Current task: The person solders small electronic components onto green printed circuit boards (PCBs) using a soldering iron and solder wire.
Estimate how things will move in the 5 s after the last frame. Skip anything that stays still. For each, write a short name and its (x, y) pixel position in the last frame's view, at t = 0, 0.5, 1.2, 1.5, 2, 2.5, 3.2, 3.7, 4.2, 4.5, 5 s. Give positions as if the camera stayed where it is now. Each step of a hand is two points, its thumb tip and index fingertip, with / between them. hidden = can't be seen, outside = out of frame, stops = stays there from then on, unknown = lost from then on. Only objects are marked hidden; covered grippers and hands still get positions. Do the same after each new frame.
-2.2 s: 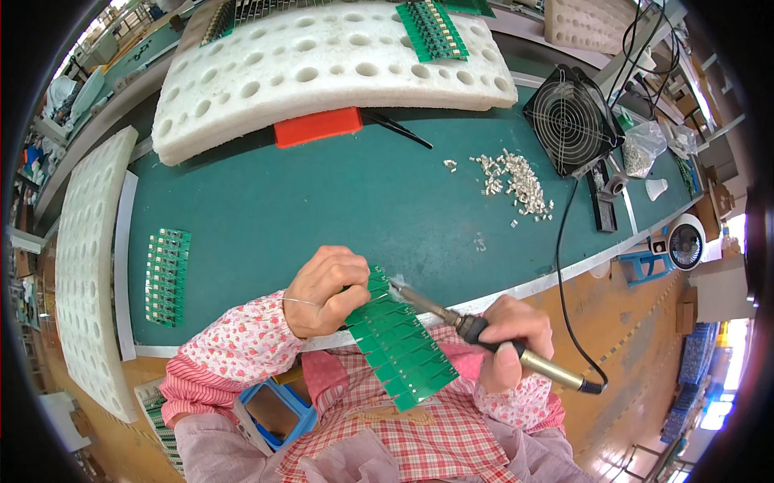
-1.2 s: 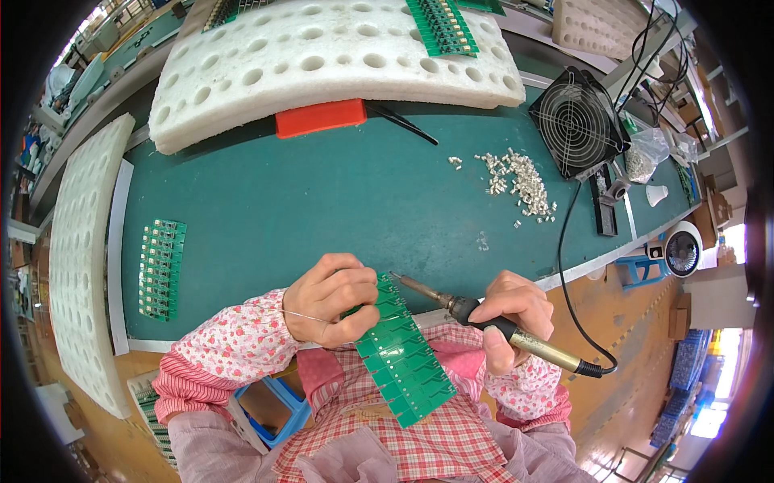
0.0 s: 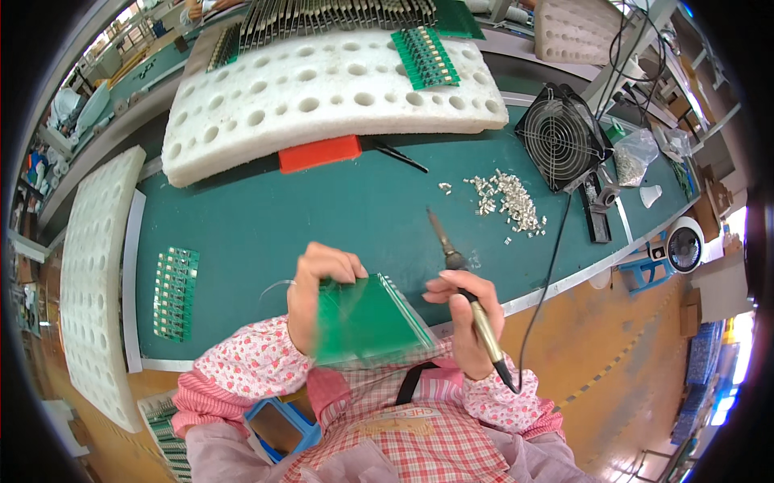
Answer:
green circuit board panel: (366, 321) (359, 231) (385, 237) (404, 235) (392, 269) (400, 287) (402, 301) (397, 305) (390, 296) (390, 294) (390, 290)
soldering iron: (467, 292) (456, 288) (465, 295) (483, 303) (472, 309) (468, 305) (465, 313) (464, 321) (474, 322) (515, 347) (517, 369)
thin solder wire: (288, 283) (329, 281) (346, 279) (341, 278) (319, 300) (330, 271) (337, 279) (327, 299) (322, 321) (317, 328) (322, 329)
left hand: (375, 297)/(359, 283) (414, 283)/(397, 251) (418, 294)/(414, 256) (405, 295)/(406, 257) (366, 295)/(360, 283) (390, 294)/(388, 284) (386, 308)/(392, 302) (378, 315)/(384, 305) (376, 316)/(374, 318) stops
right hand: (451, 297)/(450, 275) (408, 297)/(446, 269) (422, 297)/(456, 289) (446, 293)/(475, 294) (445, 304)/(462, 300) (438, 309)/(454, 295) (432, 325)/(450, 302) (427, 342)/(449, 311) (462, 353)/(465, 312) (511, 351)/(514, 334) (534, 370)/(523, 364)

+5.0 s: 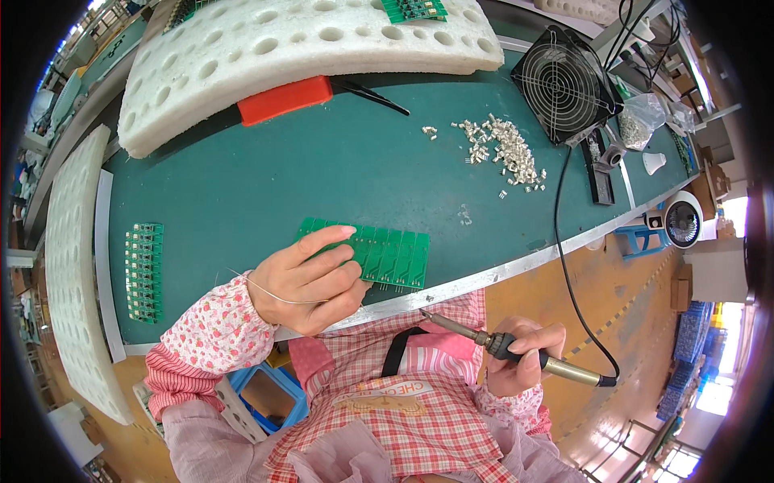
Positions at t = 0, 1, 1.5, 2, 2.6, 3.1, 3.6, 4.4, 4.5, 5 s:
green circuit board panel: (366, 252) (365, 255) (365, 254) (364, 254) (368, 248) (366, 221) (368, 216) (375, 240) (373, 243) (371, 246)
soldering iron: (514, 350) (486, 277) (479, 285) (484, 293) (473, 250) (463, 227) (460, 222) (457, 247) (457, 251) (487, 324)
thin solder wire: (290, 302) (292, 309) (293, 311) (295, 311) (288, 295) (227, 211) (210, 217) (275, 261) (275, 269) (273, 275)
left hand: (357, 281)/(350, 284) (360, 290)/(354, 291) (360, 291)/(354, 290) (360, 292)/(353, 292) (359, 278)/(351, 280) (292, 207)/(266, 207) (297, 239)/(277, 208) (341, 245)/(338, 244) (341, 252)/(339, 250) (340, 259)/(340, 254)
right hand: (533, 354)/(521, 344) (495, 260)/(488, 267) (483, 266)/(481, 273) (491, 278)/(486, 283) (447, 264)/(453, 242) (438, 232)/(446, 218) (439, 228)/(445, 216) (438, 255)/(441, 240) (439, 262)/(441, 244) (498, 328)/(495, 305)

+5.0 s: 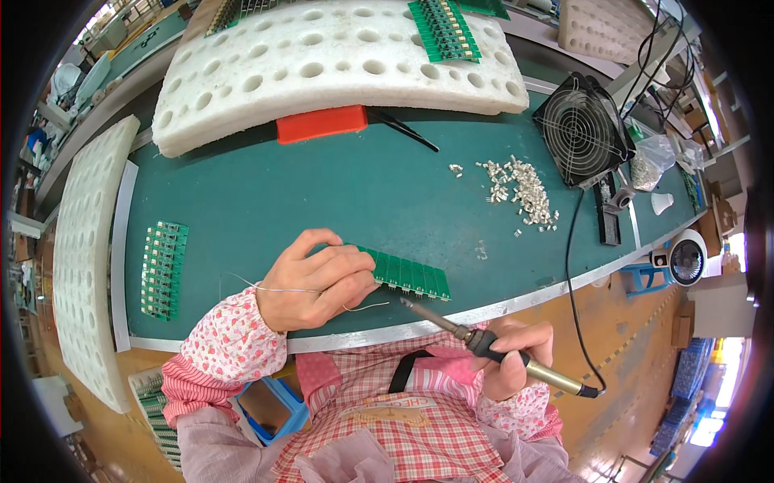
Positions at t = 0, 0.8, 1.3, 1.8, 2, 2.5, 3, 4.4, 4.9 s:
green circuit board panel: (394, 272) (394, 270) (387, 260) (388, 258) (386, 258) (393, 248) (380, 242) (408, 295) (424, 309)
soldering iron: (496, 350) (481, 356) (480, 276) (478, 262) (484, 263) (480, 267) (470, 241) (489, 298) (496, 301)
thin solder wire: (299, 290) (299, 293) (299, 301) (299, 303) (299, 305) (298, 273) (271, 220) (280, 283) (298, 294)
left hand: (364, 281)/(365, 277) (363, 283)/(367, 278) (361, 284)/(364, 281) (358, 291)/(368, 280) (357, 292)/(368, 280) (364, 265)/(364, 264) (341, 250)/(336, 217) (354, 319)/(337, 297) (361, 334)/(346, 307)
right hand: (506, 354)/(504, 333) (487, 358)/(489, 342) (492, 258)/(481, 269) (488, 240)/(476, 257) (498, 240)/(486, 258) (452, 278)/(467, 255) (443, 246)/(457, 231) (471, 305)/(478, 290) (477, 313)/(484, 290)

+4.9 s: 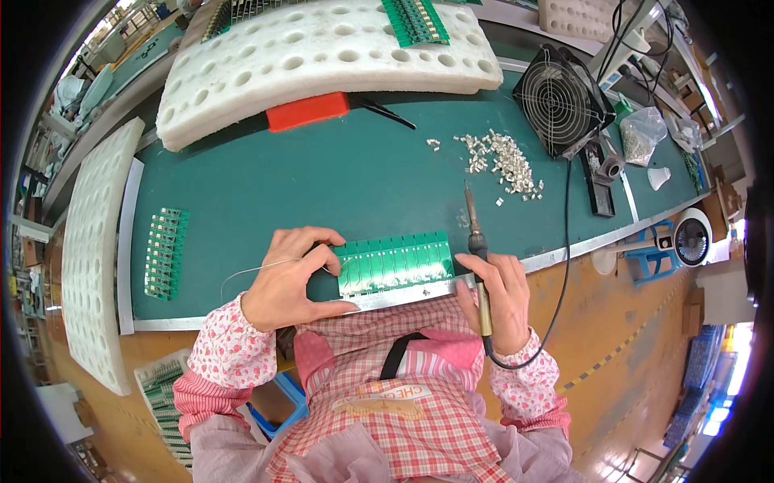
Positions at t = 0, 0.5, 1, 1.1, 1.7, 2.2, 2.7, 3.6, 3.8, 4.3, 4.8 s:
green circuit board panel: (395, 264) (386, 260) (393, 259) (393, 259) (413, 253) (411, 247) (408, 247) (401, 247) stops
soldering iron: (480, 268) (467, 267) (485, 291) (483, 286) (532, 308) (523, 304) (517, 306) (509, 310) (510, 311) (501, 315) (501, 317)
thin solder wire: (284, 262) (291, 304) (352, 288) (344, 292) (345, 275) (344, 272) (343, 272) (337, 265) stops
left hand: (346, 304)/(329, 273) (354, 295)/(345, 287) (413, 320)/(396, 314) (407, 315)/(393, 314) (417, 295)/(410, 297) (421, 293)/(415, 293) (421, 293)/(419, 291) (410, 296)/(414, 289) (408, 295)/(412, 290) (405, 298)/(404, 299) (408, 296)/(405, 297)
right hand: (462, 282)/(465, 256) (446, 283)/(452, 257) (455, 318)/(460, 307) (467, 307)/(475, 287) (539, 303)/(533, 296) (524, 302)/(523, 293) (519, 303)/(517, 296) (510, 307)/(508, 299) (511, 309)/(509, 301) (503, 311)/(501, 303) (499, 312)/(500, 304)

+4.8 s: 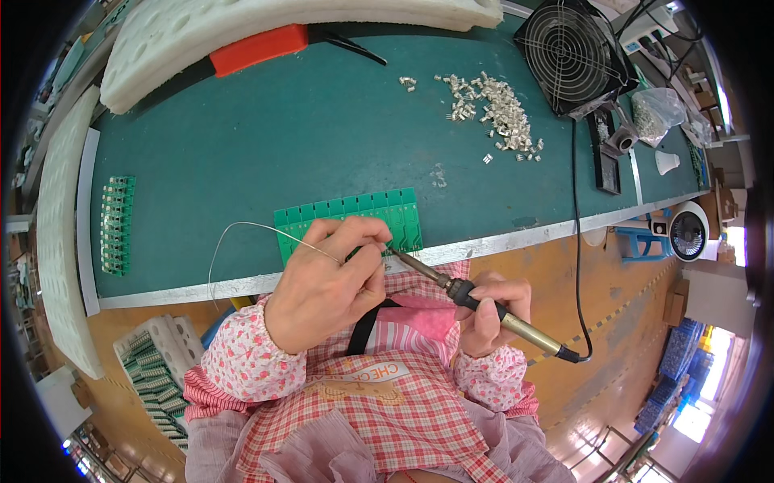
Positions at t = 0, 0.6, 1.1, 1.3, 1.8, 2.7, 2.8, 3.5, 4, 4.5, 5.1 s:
green circuit board panel: (348, 225) (343, 227) (337, 226) (336, 228) (334, 228) (331, 230) (331, 230) (324, 233) stops
soldering iron: (480, 303) (478, 309) (469, 310) (462, 308) (458, 308) (446, 308) (446, 308) (443, 313) (432, 311) (455, 308) (420, 311)
thin solder wire: (281, 233) (253, 243) (252, 243) (253, 245) (250, 248) (245, 255) (245, 254) (229, 262) (237, 261) (227, 267) (232, 262)
left hand: (370, 270)/(363, 274) (346, 274)/(340, 276) stops
right hand: (479, 298)/(480, 287) (484, 308)/(482, 294) (472, 307)/(472, 291) (465, 307)/(466, 293) (457, 303)/(457, 292) (442, 305)/(444, 292) (443, 305)/(444, 292) (445, 312)/(446, 295) (433, 307)/(432, 293) (458, 306)/(459, 292) (420, 309)/(421, 295)

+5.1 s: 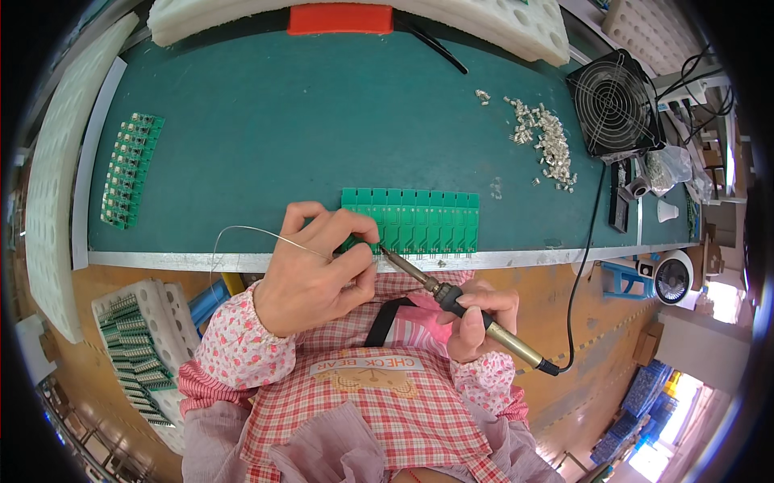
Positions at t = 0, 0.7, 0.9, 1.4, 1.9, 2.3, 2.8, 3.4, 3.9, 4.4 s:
green circuit board panel: (410, 221) (409, 220) (410, 220) (409, 221) (411, 222) (410, 221) (409, 222) (410, 221) (410, 220) (408, 192)
soldering iron: (466, 310) (465, 312) (478, 312) (462, 313) (457, 311) (456, 311) (453, 311) (445, 308) (444, 309) (501, 217)
thin solder wire: (272, 234) (272, 232) (264, 234) (250, 241) (261, 238) (250, 245) (249, 244) (248, 243) (249, 240) (247, 249)
left hand: (356, 271)/(347, 273) (356, 266)/(347, 270) (350, 270)/(340, 274) (338, 272)/(326, 279) (351, 263)/(342, 270) (338, 262)/(325, 271) (336, 269)/(321, 273) (337, 264)/(326, 266) (339, 261)/(327, 265) (323, 261)/(308, 267)
right hand: (467, 308)/(467, 295) (467, 307)/(467, 296) (479, 309)/(479, 296) (466, 310)/(468, 297) (461, 310)/(460, 296) (461, 313)/(461, 295) (455, 310)/(456, 295) (451, 310)/(448, 293) (448, 310)/(447, 294) (462, 251)/(494, 193)

